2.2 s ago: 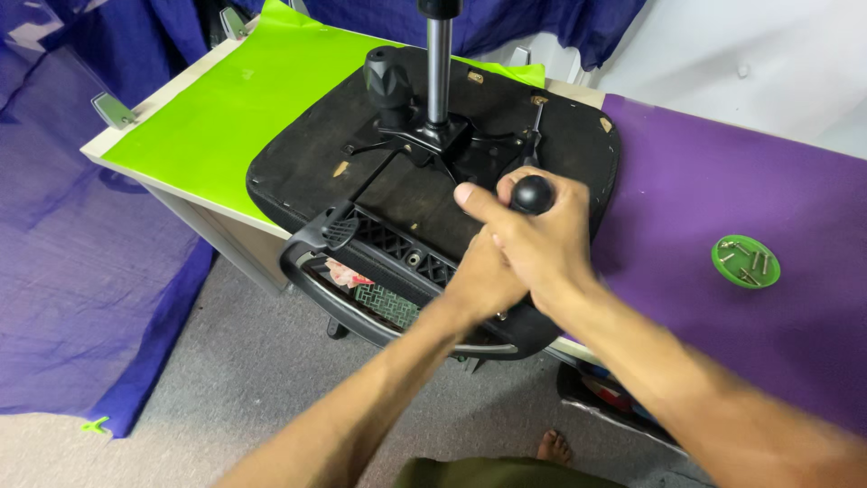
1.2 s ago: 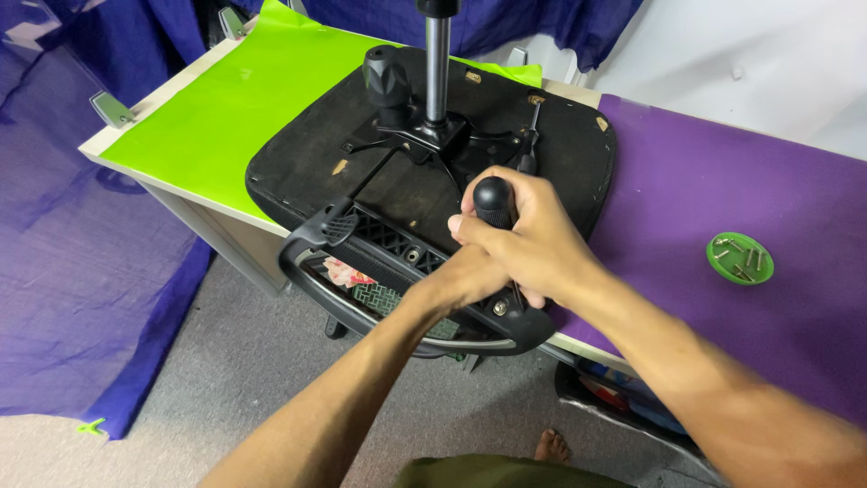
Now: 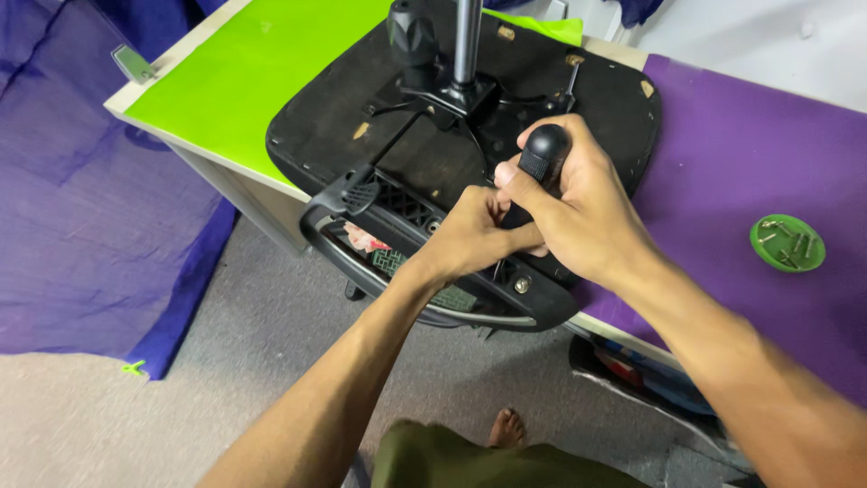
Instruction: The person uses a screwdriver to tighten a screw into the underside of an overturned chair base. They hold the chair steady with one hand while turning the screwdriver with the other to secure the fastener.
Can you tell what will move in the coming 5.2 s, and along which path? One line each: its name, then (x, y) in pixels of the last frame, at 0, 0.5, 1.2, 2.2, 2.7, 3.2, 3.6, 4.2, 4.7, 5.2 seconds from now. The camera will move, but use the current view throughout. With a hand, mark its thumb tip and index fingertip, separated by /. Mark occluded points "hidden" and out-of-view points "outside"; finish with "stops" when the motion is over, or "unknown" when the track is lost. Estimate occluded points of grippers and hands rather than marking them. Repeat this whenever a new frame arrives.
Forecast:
black-handled screwdriver: (530, 179) (523, 177) (537, 180) (539, 193) (543, 192) (543, 196) (562, 197) (563, 183) (567, 213) (564, 186)
left hand: (545, 233)/(541, 235) (547, 222)/(549, 202) (564, 222)/(564, 195) (566, 234)/(567, 223) (566, 235)/(564, 233) (563, 239)/(553, 228) (575, 244)/(572, 209) (584, 224)/(581, 183) (578, 249)/(576, 249) (587, 231)/(572, 216)
right hand: (505, 175)/(522, 145) (497, 178)/(516, 145) (505, 191)/(507, 157) (515, 208)/(509, 174) (522, 209)/(513, 169) (529, 210)/(518, 176) (504, 172)/(530, 217) (513, 163)/(543, 165) (527, 170)/(555, 218) (493, 169)/(550, 147)

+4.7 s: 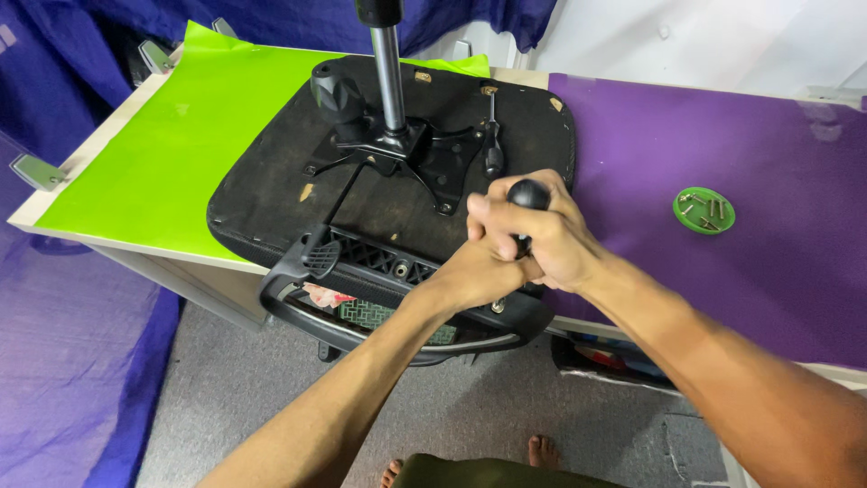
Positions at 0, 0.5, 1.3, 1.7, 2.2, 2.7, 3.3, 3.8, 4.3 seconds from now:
black-handled screwdriver: (520, 236) (513, 213) (516, 218) (525, 224) (519, 218) (525, 224) (533, 217) (535, 215) (533, 223)
left hand: (537, 268)/(536, 268) (542, 250)/(527, 238) (554, 249)/(542, 227) (539, 265)/(543, 248) (553, 248)/(543, 214) (548, 253)/(544, 261) (548, 266)/(545, 246) (560, 253)/(553, 226) (550, 270)/(552, 264)
right hand: (476, 203)/(509, 242) (446, 205)/(494, 180) (454, 208)/(491, 201) (476, 208)/(509, 223) (455, 207)/(495, 214) (483, 192)/(509, 223) (489, 178)/(523, 215) (479, 187)/(512, 203) (498, 212)/(537, 233)

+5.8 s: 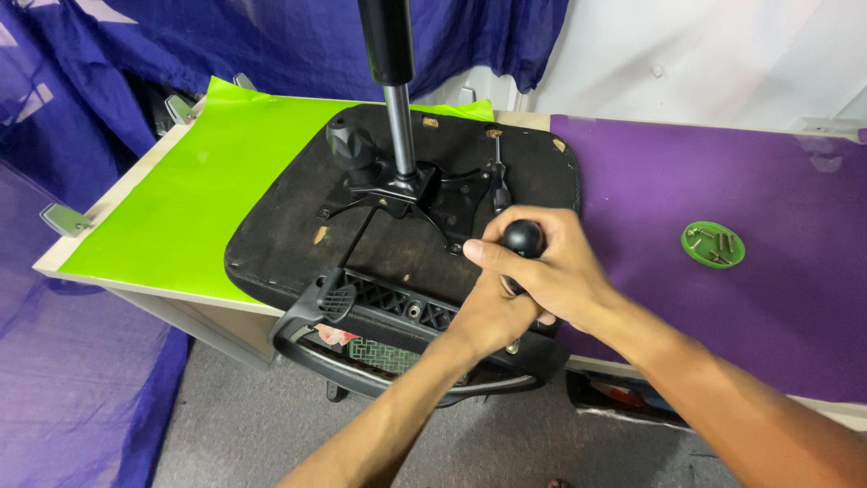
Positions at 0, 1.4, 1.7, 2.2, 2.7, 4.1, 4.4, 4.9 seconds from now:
black-handled screwdriver: (519, 260) (517, 263) (521, 259) (533, 251) (530, 265) (531, 260) stops
left hand: (549, 293)/(549, 288) (540, 304)/(532, 294) (538, 302)/(545, 292) (522, 314)/(537, 307) (545, 303)/(546, 280) (544, 298)/(549, 286) (550, 297)/(558, 272) (556, 298)/(556, 286)
right hand: (478, 253)/(492, 258) (495, 274)/(485, 234) (507, 266)/(486, 230) (479, 241)/(507, 249) (485, 234)/(502, 265) (483, 234)/(516, 254) (487, 237)/(529, 263) (494, 223)/(526, 259)

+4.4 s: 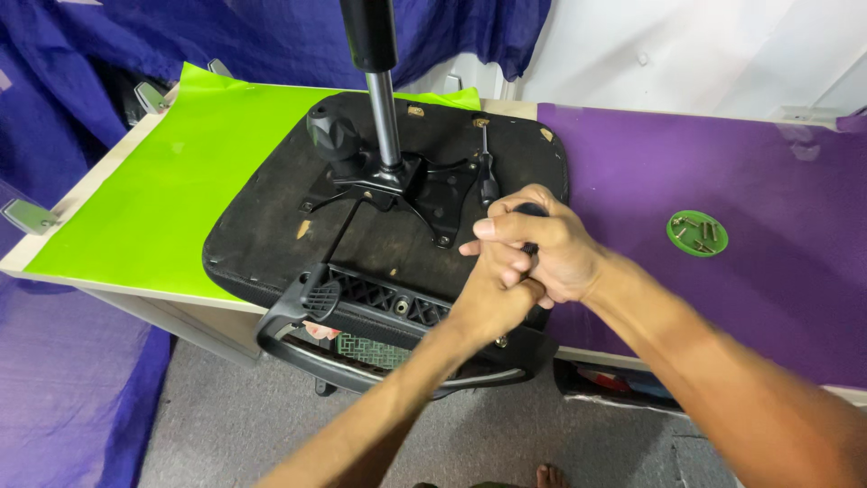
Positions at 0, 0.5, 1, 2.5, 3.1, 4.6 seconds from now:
left hand: (541, 285)/(549, 260) (547, 286)/(547, 274) (546, 272)/(536, 237) (538, 295)/(556, 294) (540, 292)/(541, 289) (539, 284)/(534, 273)
right hand: (478, 224)/(521, 251) (485, 210)/(517, 247) (472, 234)/(490, 233) (486, 264)/(527, 266) (472, 258)/(505, 269) (457, 241)/(479, 263)

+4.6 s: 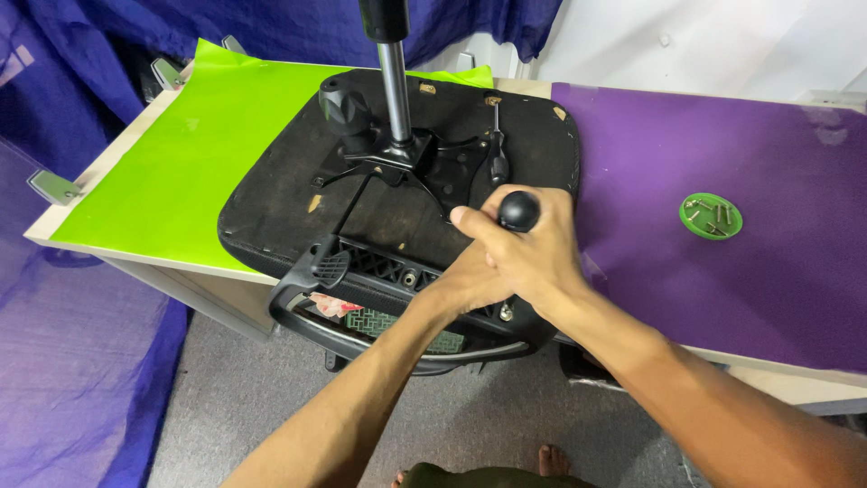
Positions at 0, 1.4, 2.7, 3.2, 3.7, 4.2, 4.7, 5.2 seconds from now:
black-handled screwdriver: (516, 226) (515, 219) (513, 225) (512, 212) (522, 229) (517, 207) (525, 223) (520, 210)
left hand: (544, 263)/(539, 252) (547, 256)/(543, 246) (533, 275)/(546, 271) (540, 246)/(507, 214) (542, 287)/(556, 284) (542, 244)/(527, 237) (553, 260)/(560, 250) (543, 245)/(544, 247)
right hand: (461, 216)/(483, 239) (460, 221)/(486, 232) (466, 238)/(507, 240) (454, 218)/(488, 204) (479, 240)/(517, 248) (457, 214)/(498, 215) (478, 210)/(511, 227) (464, 206)/(504, 218)

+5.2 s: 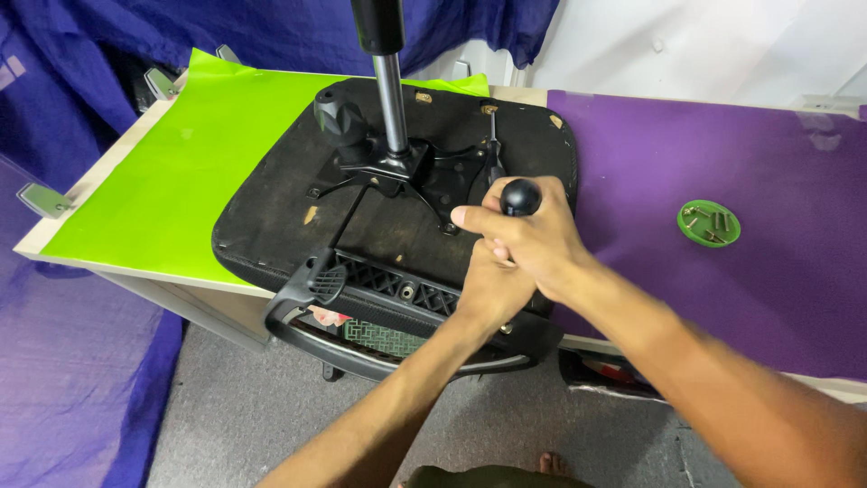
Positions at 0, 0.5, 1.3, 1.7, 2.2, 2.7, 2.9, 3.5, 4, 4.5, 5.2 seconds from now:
black-handled screwdriver: (518, 221) (517, 214) (512, 224) (523, 229) (517, 217) (524, 228) (518, 228) (519, 242) (527, 229) (518, 230) (514, 240)
left hand: (541, 256)/(542, 257) (547, 252)/(530, 228) (546, 257)/(544, 238) (552, 265)/(550, 254) (544, 252)/(533, 246) (542, 276)/(546, 261) (547, 260)/(537, 242) (543, 297)/(550, 287) (554, 260)/(550, 249) (548, 259)/(549, 247) (539, 282)/(542, 271)
right hand: (461, 217)/(501, 230) (463, 209)/(492, 203) (460, 235)/(492, 230) (469, 226)/(514, 234) (464, 205)/(486, 206) (474, 227)/(518, 235) (473, 219)/(500, 225) (476, 248)/(515, 259) (466, 216)/(506, 241) (466, 221)/(495, 231) (463, 244)/(510, 250)

